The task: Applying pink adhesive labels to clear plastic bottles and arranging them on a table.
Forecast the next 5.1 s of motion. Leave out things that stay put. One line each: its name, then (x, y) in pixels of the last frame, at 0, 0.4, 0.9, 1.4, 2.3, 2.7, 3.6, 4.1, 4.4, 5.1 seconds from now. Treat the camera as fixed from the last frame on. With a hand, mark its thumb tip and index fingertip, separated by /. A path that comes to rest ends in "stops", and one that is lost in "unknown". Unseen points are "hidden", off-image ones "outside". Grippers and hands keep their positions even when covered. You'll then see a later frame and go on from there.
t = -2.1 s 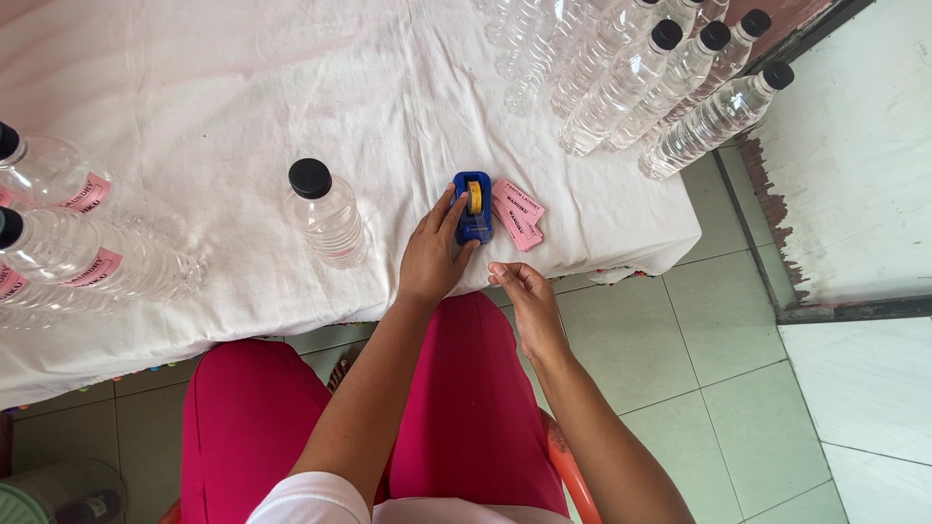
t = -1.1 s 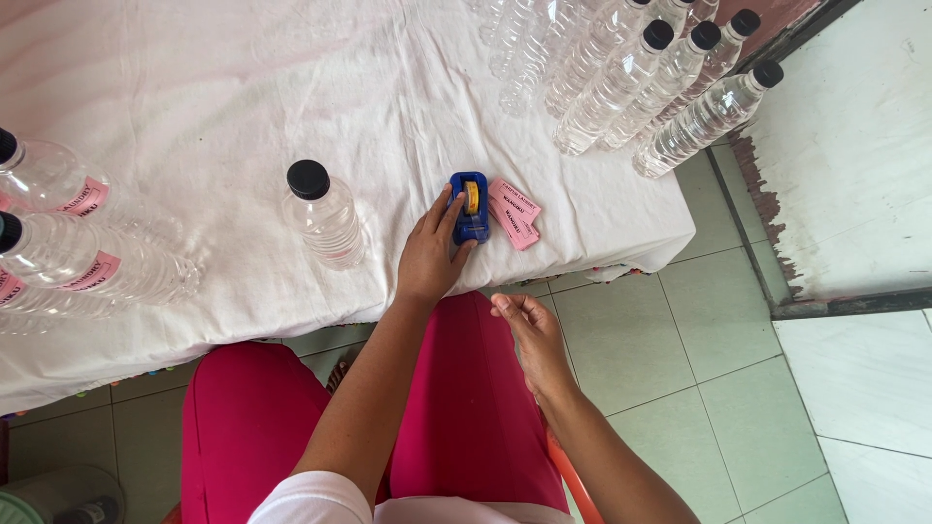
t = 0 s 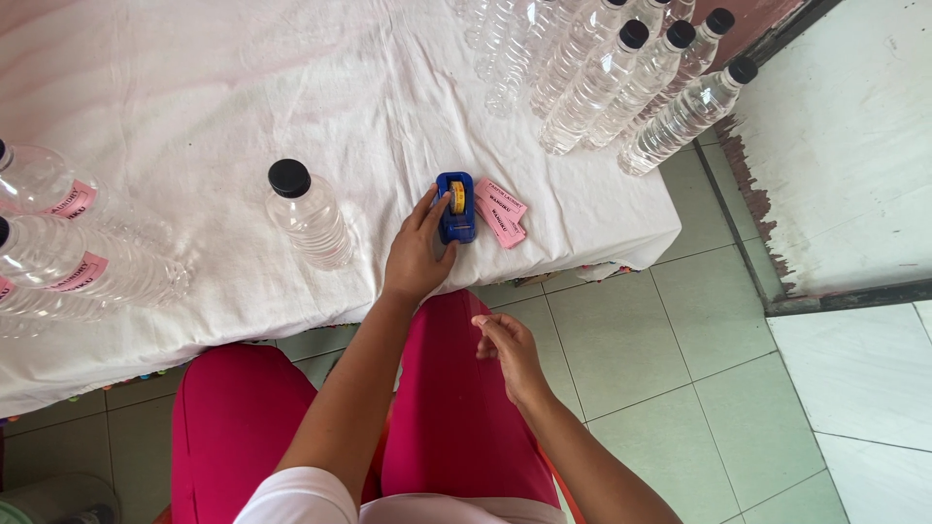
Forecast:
pink printed label: (502, 202) (502, 202) (502, 202) (502, 202) (502, 202) (502, 202) (502, 202) (496, 197) (501, 197) (436, 227)
strip of clear tape: (470, 282) (468, 286) (469, 280) (467, 283) (458, 271) (431, 280) (357, 297) (347, 311) (347, 317) (346, 339)
left hand: (453, 243)/(449, 193) (455, 248)/(453, 248) (466, 238)/(463, 240) (460, 236)/(462, 242) (445, 230)/(446, 226) (415, 253)/(417, 238) (349, 282)/(356, 273) (345, 291)/(350, 280) (343, 301)/(346, 289) (346, 317)/(351, 296)
right hand: (479, 319)/(473, 326) (473, 323)/(471, 329) (475, 319)/(471, 327) (475, 319)/(470, 326) (465, 321)/(467, 315) (438, 339)/(461, 277) (748, 325)/(634, 280) (502, 203)/(509, 182) (511, 198)/(511, 189) (449, 228)/(450, 214)

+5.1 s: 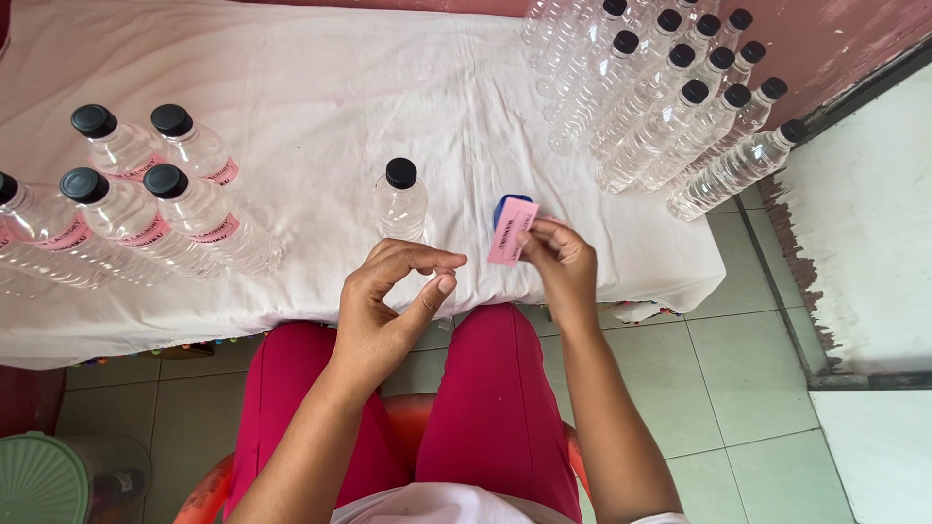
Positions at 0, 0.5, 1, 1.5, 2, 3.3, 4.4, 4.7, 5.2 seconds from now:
pink printed label: (511, 231) (457, 260) (450, 274) (440, 296) (436, 309) (425, 277) (480, 298) (477, 301) (447, 293)
strip of clear tape: (453, 293) (459, 295) (454, 297) (446, 303) (440, 310) (425, 277) (477, 298) (474, 301) (441, 292)
left hand: (456, 274)/(462, 259) (461, 280)/(468, 265) (453, 273)/(460, 259) (445, 265)/(449, 248) (439, 265)/(436, 239) (410, 263)/(375, 213) (442, 329)/(409, 246) (445, 310)/(400, 272) (376, 275)/(372, 278)
right hand: (522, 233)/(523, 222) (463, 270)/(464, 255) (455, 278)/(454, 261) (448, 296)/(445, 275) (450, 304)/(443, 284) (451, 310)/(450, 300) (508, 310)/(512, 308) (505, 309)/(506, 305) (481, 310)/(487, 302)

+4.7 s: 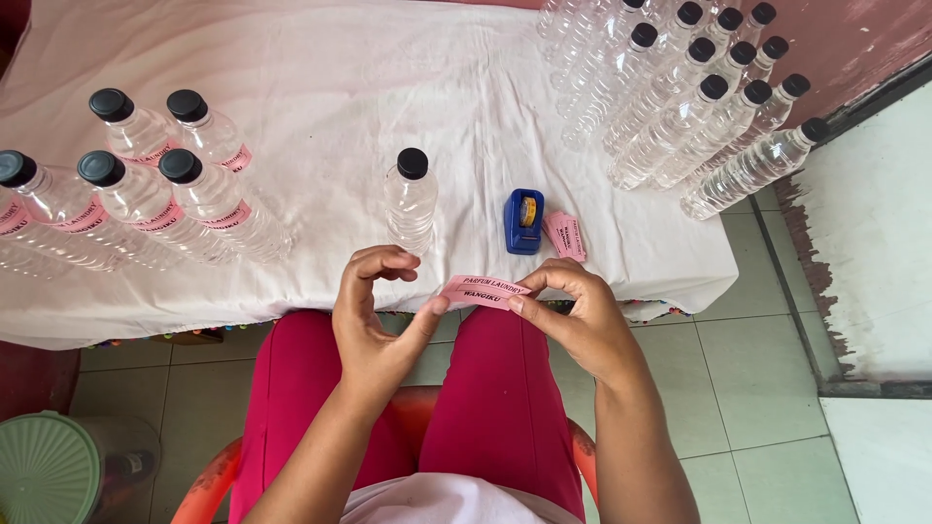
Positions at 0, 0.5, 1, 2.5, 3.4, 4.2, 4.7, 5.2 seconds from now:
pink printed label: (484, 293) (454, 284) (405, 249) (407, 222) (407, 223) (416, 216) (409, 218) (405, 219)
strip of clear tape: (481, 293) (448, 283) (402, 247) (407, 222) (407, 223) (416, 216) (410, 218) (407, 219)
left hand: (451, 301)/(407, 261) (383, 264)/(379, 267) (359, 215)/(357, 214) (391, 177)/(386, 165) (386, 190)/(396, 173) (428, 233)/(392, 175) stops
right hand: (512, 301)/(513, 297) (488, 302)/(493, 294) (428, 274)/(438, 276) (416, 241)/(425, 246) (422, 233)/(434, 237) (440, 226)/(449, 223) (436, 218)/(445, 214) (434, 217)/(438, 214)

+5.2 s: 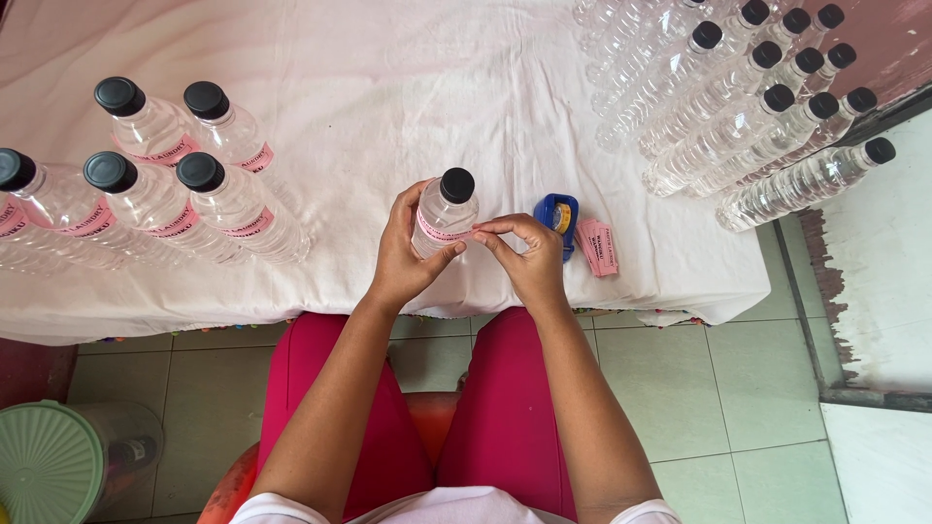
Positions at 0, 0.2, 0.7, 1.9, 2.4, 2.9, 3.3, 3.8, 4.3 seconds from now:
right hand: (473, 232)/(478, 229) (474, 231)/(482, 224) (473, 225)/(486, 216) (472, 227)/(482, 209) (481, 220)/(490, 221) (477, 217)/(480, 216) (472, 214)/(474, 210) (471, 205)/(471, 195) (472, 197)/(465, 186)

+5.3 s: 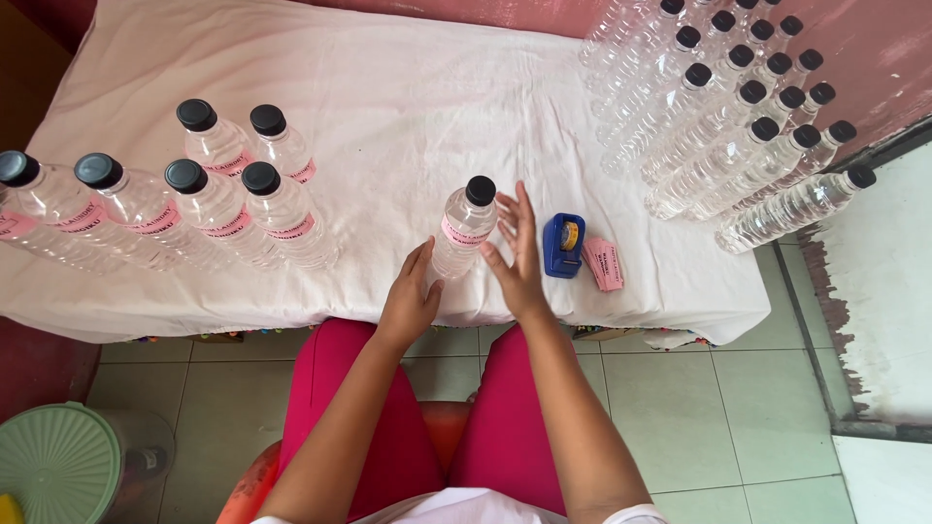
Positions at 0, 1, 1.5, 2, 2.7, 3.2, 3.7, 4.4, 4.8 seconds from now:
clear plastic bottle with black cap: (465, 229) (402, 134) (260, 122) (136, 112) (166, 145) (178, 155) (170, 147) stops
pink printed label: (462, 236) (407, 140) (266, 128) (132, 116) (156, 162) (169, 170) (161, 165) stops
left hand: (438, 282)/(430, 236) (411, 306)/(421, 275) (400, 299)/(407, 264) (398, 296)/(404, 262) (399, 297)/(405, 265) (401, 297)/(408, 266) (401, 300)/(409, 268) (416, 310)/(429, 285) (436, 319)/(442, 313)
right hand: (481, 239)/(522, 183) (401, 103)/(390, 62) unknown

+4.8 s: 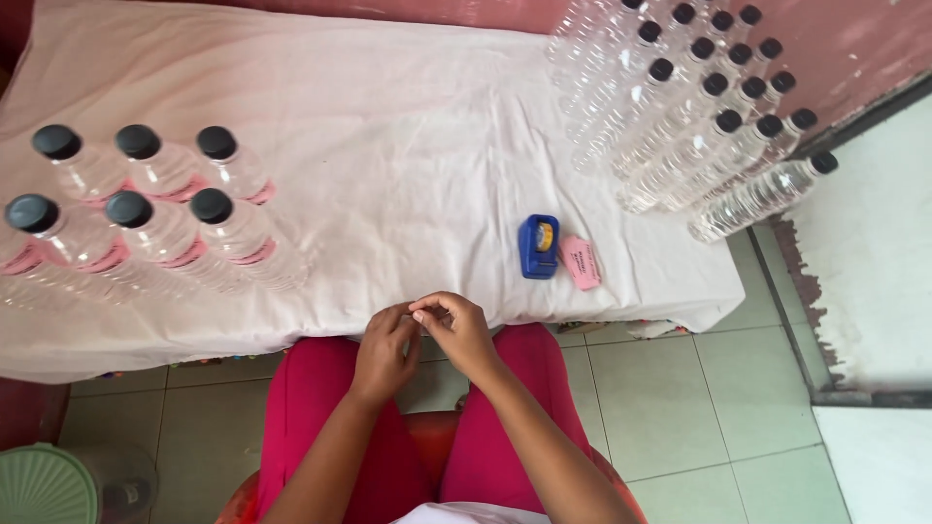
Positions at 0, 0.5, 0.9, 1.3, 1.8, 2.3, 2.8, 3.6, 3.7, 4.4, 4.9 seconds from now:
strip of clear tape: hidden hidden hidden hidden (539, 253) (541, 261) (547, 273) (548, 281) (550, 282) (556, 288) (556, 295)
left hand: (417, 333)/(423, 327) (526, 289)/(538, 259) (546, 280)/(544, 220) (547, 278)/(545, 213) (540, 278)/(533, 222) stops
right hand: (414, 312)/(412, 305) (566, 265)/(567, 252) (556, 258)/(548, 257) (546, 254)/(543, 259) (539, 250)/(535, 257) (544, 265)/(544, 270) (557, 292)/(551, 291) (556, 297)/(548, 304) (556, 296)/(549, 304) (566, 309)/(562, 319) (562, 321)/(564, 332)

